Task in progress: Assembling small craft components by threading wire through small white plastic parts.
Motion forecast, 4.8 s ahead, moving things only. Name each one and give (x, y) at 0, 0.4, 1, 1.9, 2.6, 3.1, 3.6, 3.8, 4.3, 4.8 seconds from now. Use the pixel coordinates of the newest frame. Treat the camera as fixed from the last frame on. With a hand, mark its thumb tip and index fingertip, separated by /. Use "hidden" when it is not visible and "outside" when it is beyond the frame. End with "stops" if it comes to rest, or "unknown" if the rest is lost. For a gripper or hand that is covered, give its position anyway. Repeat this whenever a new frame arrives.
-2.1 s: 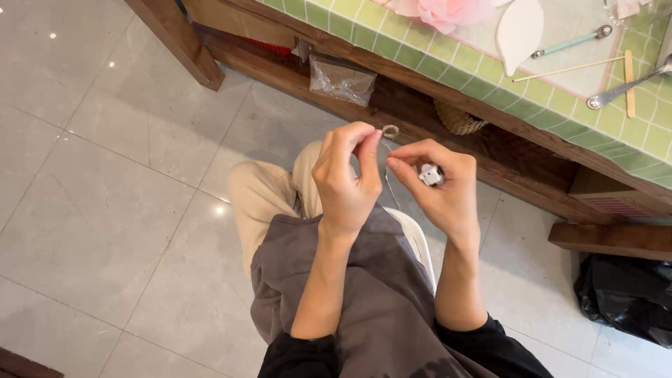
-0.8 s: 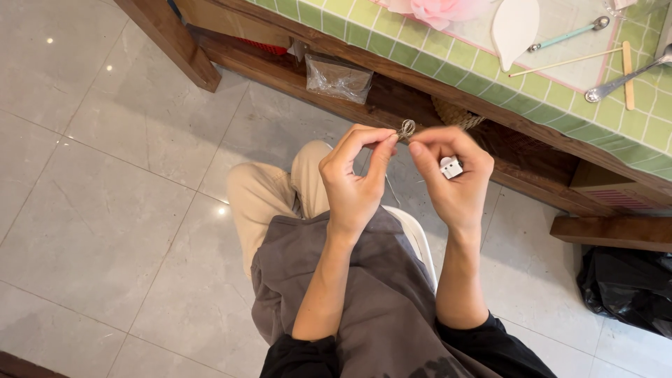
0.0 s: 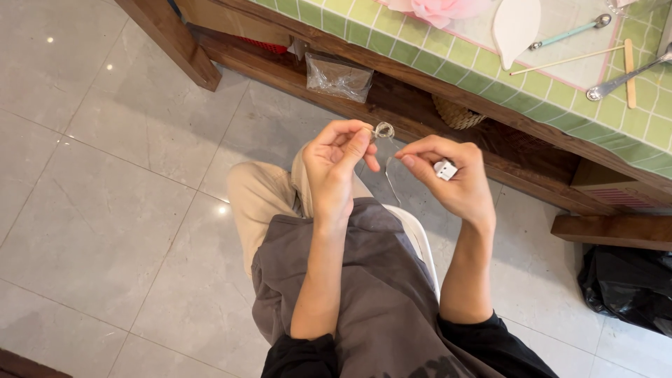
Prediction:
thin silver wire: (383, 131) (395, 136) (408, 128) (409, 122) (398, 122) (396, 120) (398, 121) (398, 120) (401, 124) (407, 124)
small white plastic part: (445, 169) (454, 164) (456, 150) (454, 142) (448, 144) (450, 147) (449, 149) (442, 149) (442, 147) (455, 145)
left hand: (364, 133)/(367, 127) (379, 140)/(381, 134) (398, 143)/(405, 140) (392, 130)/(404, 133) (379, 131)/(390, 122) (382, 127)/(385, 128) (385, 128)/(394, 131) (382, 127)/(394, 134) (378, 124)/(386, 147) (393, 135)/(393, 130)
right hand: (405, 161)/(403, 154) (411, 154)/(413, 136) (420, 132)/(416, 134) (427, 121)/(419, 126) (417, 126)/(410, 125) (417, 124)/(419, 121) (416, 127)/(415, 128) (411, 130)/(408, 132) (410, 129)/(412, 111) (425, 127)/(417, 134)

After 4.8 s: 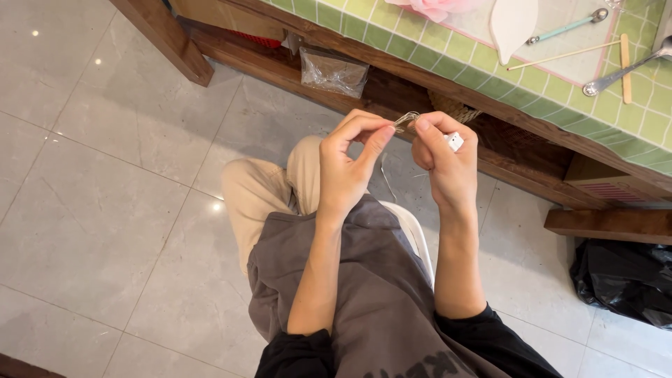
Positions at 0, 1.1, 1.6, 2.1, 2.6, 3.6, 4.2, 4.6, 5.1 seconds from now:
thin silver wire: (405, 120) (396, 126) (393, 137) (383, 123) (378, 131) (384, 131) (388, 141) (389, 145) (387, 138)
small white plastic part: (454, 141) (448, 149) (449, 152) (434, 153) (425, 162) (441, 161) (438, 154) stops
left hand: (391, 131)/(391, 126) (377, 137)/(383, 120) (375, 141)/(362, 128) (373, 135)/(374, 128) (370, 134)/(369, 131) (380, 133)/(374, 135) (388, 149)/(381, 150) (389, 151)/(383, 148) (371, 137)/(369, 136)
right hand: (423, 123)/(415, 129) (416, 125)/(405, 114) (419, 140)/(409, 151) (401, 136)/(394, 136) (380, 156)/(386, 130) (403, 139)/(411, 133) (398, 138)/(400, 124) (397, 145)/(395, 144) (400, 137)/(397, 141)

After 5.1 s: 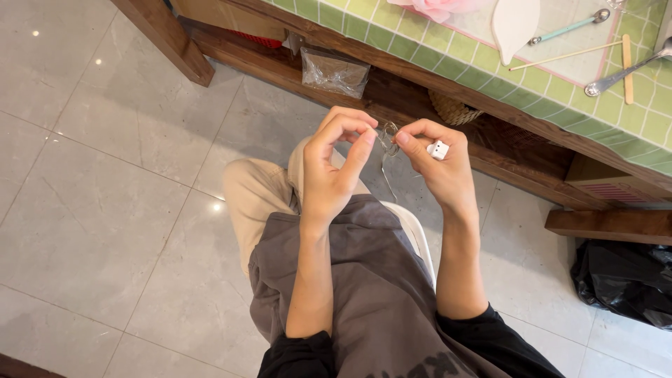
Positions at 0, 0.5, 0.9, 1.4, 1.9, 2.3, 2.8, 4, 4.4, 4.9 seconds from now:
thin silver wire: (388, 138) (400, 123) (413, 140) (405, 149) (395, 157) (395, 128) (402, 123) (402, 121) (396, 131) (393, 147)
small white plastic part: (438, 149) (445, 145) (454, 147) (447, 153) (443, 155) (442, 154) (447, 149) (444, 147) (440, 147) (432, 148)
left hand: (373, 136)/(371, 135) (391, 136)/(389, 133) (377, 133)/(381, 110) (387, 153)/(392, 154) (373, 144)/(372, 132) (398, 151)/(388, 142) (391, 149)/(391, 139) (396, 142)/(392, 136) (386, 137)/(388, 125) (382, 148)/(391, 132)
right hand: (401, 136)/(398, 140) (414, 126)/(404, 134) (429, 135)/(418, 146) (419, 143)/(409, 156) (412, 148)/(403, 162) (409, 134)/(402, 139) (417, 126)/(407, 136) (414, 123)/(408, 129) (410, 129)/(402, 136) (405, 138)/(401, 151)

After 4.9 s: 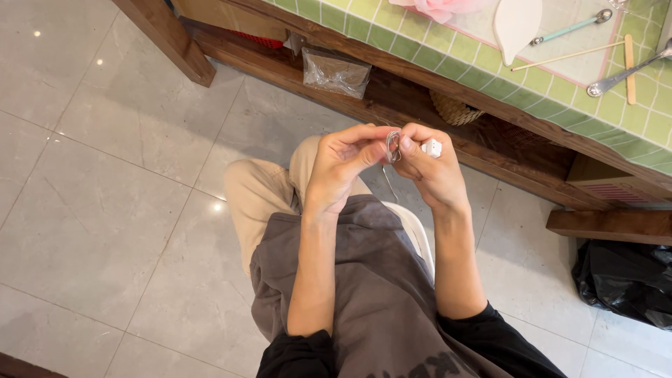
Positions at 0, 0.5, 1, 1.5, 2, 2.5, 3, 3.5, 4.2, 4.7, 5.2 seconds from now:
thin silver wire: (393, 147) (398, 141) (400, 168) (376, 162) (363, 163) (385, 159) (400, 148) (410, 133) (392, 142) (401, 146) (394, 148)
small white plastic part: (432, 148) (445, 150) (444, 163) (433, 165) (423, 170) (463, 158) (451, 146) (464, 143) (444, 159) (449, 149) (458, 150)
left hand: (382, 148)/(391, 132) (351, 123)/(360, 120) (359, 123)/(367, 121) (307, 127)/(313, 121) (257, 130)/(262, 125) (175, 150)/(180, 145) (214, 143)/(160, 143) (395, 141)/(386, 140) (377, 132)/(371, 134) (394, 144)/(382, 141) (365, 133)/(358, 138)
right hand: (405, 138)/(401, 151) (421, 138)/(411, 148) (424, 164)/(412, 171) (394, 178)/(394, 163) (385, 176)/(385, 173) (421, 165)/(421, 157) (415, 148)/(415, 147) (425, 134)/(430, 138) (404, 164)/(398, 125) (417, 136)/(419, 147) (434, 136)/(412, 134)

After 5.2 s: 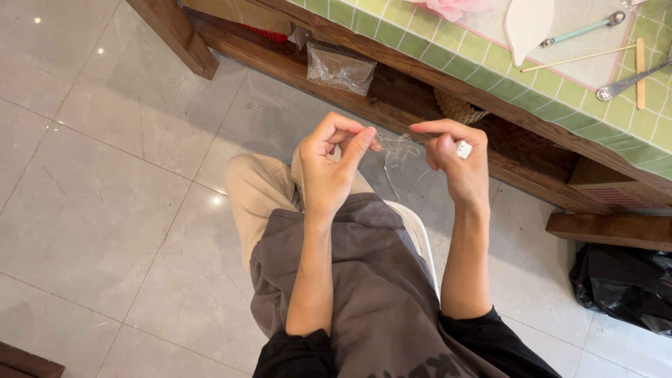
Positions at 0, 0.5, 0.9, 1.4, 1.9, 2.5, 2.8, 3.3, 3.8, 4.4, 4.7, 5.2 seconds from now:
thin silver wire: (399, 146) (403, 145) (394, 152) (397, 117) (395, 124) (383, 115) (393, 107) (387, 109) (398, 105) (402, 109) (400, 110) (413, 113)
small white plastic part: (463, 149) (463, 148) (448, 147) (449, 133) (446, 137) (437, 141) (442, 132) (434, 138) (439, 138) (442, 148) (440, 153) (439, 159)
left hand: (370, 129)/(363, 134) (369, 138)/(369, 135) (381, 135)/(379, 139) (396, 136)/(389, 126) (374, 125)/(375, 137) (372, 119)/(376, 130) (393, 130)/(386, 119) (381, 129)/(379, 127) (393, 133)/(386, 116) (388, 134)/(385, 128) (400, 147)/(387, 135) (382, 130)/(389, 119)
right hand: (439, 135)/(417, 132) (428, 136)/(421, 144) (412, 135)/(405, 145) (422, 112)/(410, 122) (419, 113)/(414, 121) (400, 130)/(400, 126) (417, 120)/(405, 128) (403, 118)/(399, 119) (415, 112)/(409, 114) (417, 118)/(413, 123) (416, 120)/(413, 124) (427, 119)/(426, 114)

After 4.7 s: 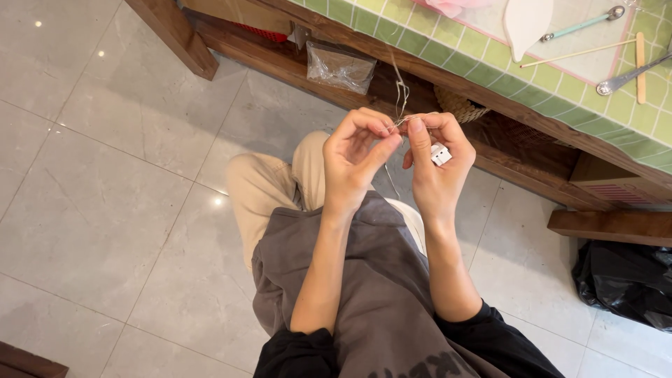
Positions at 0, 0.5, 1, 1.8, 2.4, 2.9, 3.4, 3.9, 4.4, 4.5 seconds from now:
thin silver wire: (400, 111) (413, 114) (422, 122) (442, 108) (436, 107) (407, 120) (391, 128) (396, 138) stops
small white plastic part: (440, 154) (440, 160) (455, 153) (494, 137) (489, 135) (461, 150) (436, 162) (447, 162) (442, 161) (441, 163)
left hand: (400, 149)/(387, 137) (382, 132)/(389, 121) (380, 143)/(390, 150) (332, 168)/(335, 165) (328, 145)/(327, 120) (390, 145)/(390, 141) (381, 141)/(380, 138) (384, 147)/(383, 143) (380, 149)/(379, 145) (379, 152)/(380, 134)
right hand: (416, 122)/(413, 125) (427, 121)/(426, 116) (444, 114)/(442, 112) (483, 96)/(482, 94) (463, 99)/(458, 93) (432, 116)/(429, 108) (401, 142)/(402, 127) (410, 150)/(403, 155) (404, 149)/(400, 150) (403, 153)/(399, 153)

